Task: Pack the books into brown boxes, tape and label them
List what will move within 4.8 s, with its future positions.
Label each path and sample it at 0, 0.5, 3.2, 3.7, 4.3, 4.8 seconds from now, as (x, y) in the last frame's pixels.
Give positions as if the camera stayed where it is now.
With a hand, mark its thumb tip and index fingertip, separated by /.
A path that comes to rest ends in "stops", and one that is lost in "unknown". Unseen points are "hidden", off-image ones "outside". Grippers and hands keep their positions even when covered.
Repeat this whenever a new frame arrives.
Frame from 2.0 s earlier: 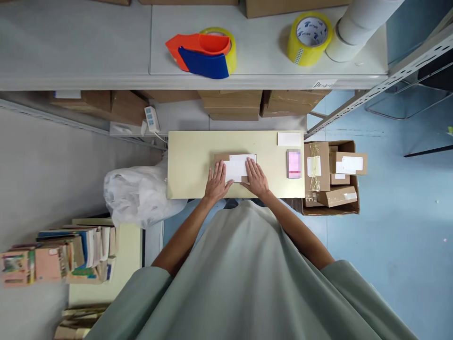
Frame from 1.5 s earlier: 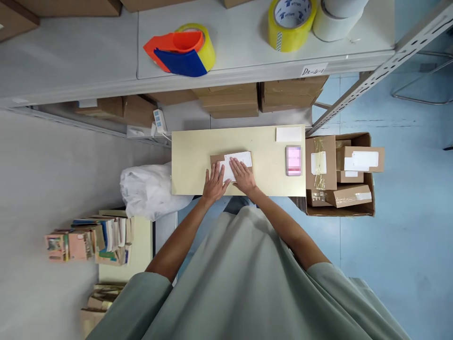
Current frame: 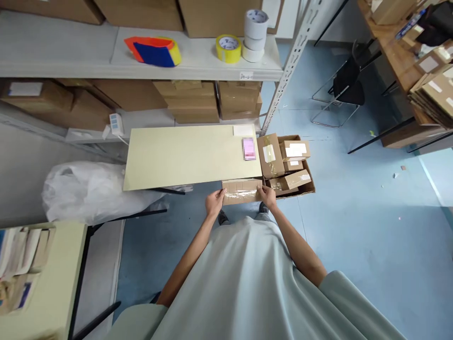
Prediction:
small brown box with white label: (242, 192) (294, 193) (283, 183) (301, 173) (294, 187) (279, 185)
left hand: (225, 189)/(226, 191) (280, 189)/(279, 192) unknown
right hand: (258, 184)/(264, 194) (313, 188)/(314, 198) (296, 177)/(295, 179) (321, 170)/(319, 173) (312, 180)/(310, 183) (305, 181)/(303, 184)

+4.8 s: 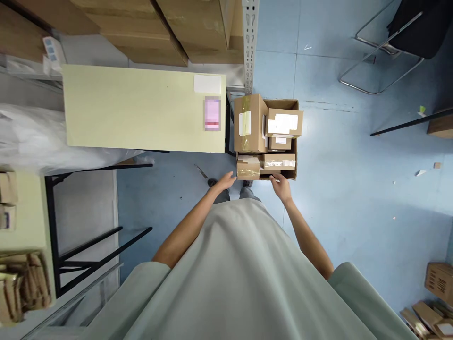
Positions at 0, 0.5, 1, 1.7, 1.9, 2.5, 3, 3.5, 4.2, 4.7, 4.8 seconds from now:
left hand: (240, 177)/(237, 173) (219, 185)/(222, 183) (77, 217)/(101, 210) outside outside outside outside outside outside outside outside
right hand: (269, 173)/(269, 175) (232, 174)/(236, 175) (93, 197)/(117, 189) outside outside outside outside outside outside outside outside

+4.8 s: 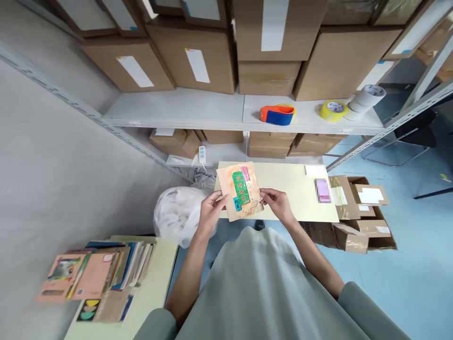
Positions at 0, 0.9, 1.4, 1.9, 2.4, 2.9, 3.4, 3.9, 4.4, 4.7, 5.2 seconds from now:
orange book with green title panel: (241, 191) (272, 170) (261, 168) (268, 174) (263, 171) (265, 169) (265, 174) (260, 173) (259, 179) (253, 187) (239, 189)
left hand: (231, 194)/(231, 192) (258, 165)/(259, 166) (262, 168)/(259, 167) (258, 171)/(248, 164) (257, 170)/(251, 169) (256, 166)/(251, 163) (255, 172)/(250, 172) (255, 171)/(249, 179) (254, 177)/(248, 174) (246, 187)/(242, 181) (226, 194)/(229, 185)
right hand: (260, 192)/(256, 192) (285, 163)/(280, 172) (277, 164)/(273, 162) (280, 171)/(272, 173) (278, 167)/(270, 169) (282, 165)/(277, 159) (279, 172)/(276, 172) (275, 168)/(280, 181) (274, 175)/(269, 176) (264, 185)/(264, 182) (248, 190)/(246, 186)

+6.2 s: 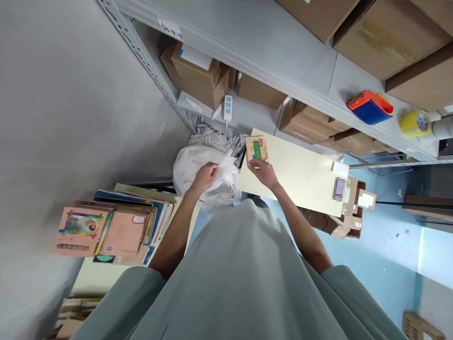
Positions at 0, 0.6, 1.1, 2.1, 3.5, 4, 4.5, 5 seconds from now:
white foam wrapping sheet: (224, 168) (203, 161) (170, 131) (304, 152) (302, 181) (299, 174) stops
left hand: (218, 168)/(219, 173) (193, 148)/(193, 148) (165, 132)/(156, 132) unknown
right hand: (248, 166)/(248, 165) (231, 166)/(229, 162) (213, 172)/(213, 169) (326, 159)/(318, 163) (316, 178)/(313, 181) (315, 177)/(313, 182) (296, 174)/(295, 166) (306, 177)/(310, 169)

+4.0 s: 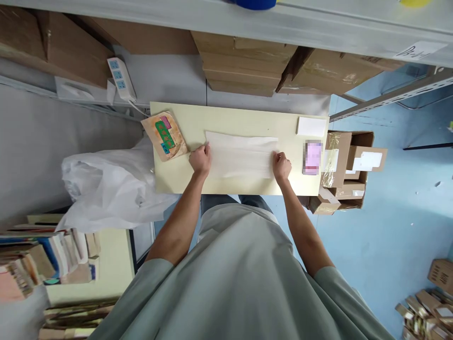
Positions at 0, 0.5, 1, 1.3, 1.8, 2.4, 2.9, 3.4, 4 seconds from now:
orange book with green title panel: (164, 135) (164, 135) (164, 135) (163, 133) (169, 137) (233, 147) (249, 156) (246, 156) (243, 156)
white foam wrapping sheet: (241, 156) (240, 156) (239, 154) (236, 156) (236, 156) (236, 156) (236, 156) (231, 153) (229, 154)
left hand: (208, 144)/(209, 151) (239, 156)/(238, 143) (227, 153)/(217, 136) (185, 144)/(165, 135) (172, 145)/(168, 148) (225, 152)/(217, 152) (241, 162)/(237, 161) (237, 160)/(232, 159) (232, 161)/(230, 159)
right hand: (274, 152)/(275, 158) (236, 156)/(239, 143) (256, 156)/(265, 141) (252, 158)/(263, 141) (222, 160)/(234, 142) (241, 158)/(250, 151) (257, 164)/(259, 164) (266, 162)/(271, 161) (260, 158)/(260, 162)

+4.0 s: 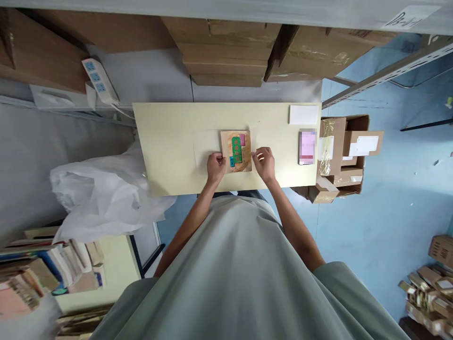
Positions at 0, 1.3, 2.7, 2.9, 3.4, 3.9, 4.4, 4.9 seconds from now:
orange book with green title panel: (236, 151) (234, 145) (203, 153) (204, 154) (203, 151) (156, 129) (157, 141) (157, 141)
white foam wrapping sheet: (219, 151) (220, 150) (202, 153) (202, 155) (202, 151) (155, 129) (157, 141) (157, 141)
left hand: (225, 157)/(223, 156) (252, 159)/(241, 154) (204, 172)/(210, 176) (202, 172)/(202, 178) (197, 162)/(195, 150) (156, 148)/(151, 134) (159, 176)/(159, 165) (118, 294)/(123, 278)
right hand: (252, 152)/(254, 156) (245, 144)/(241, 137) (198, 143)/(197, 129) (201, 143)/(198, 124) (214, 163)/(213, 149) (173, 146)/(170, 131) (177, 167)/(176, 155) (162, 225)/(162, 214)

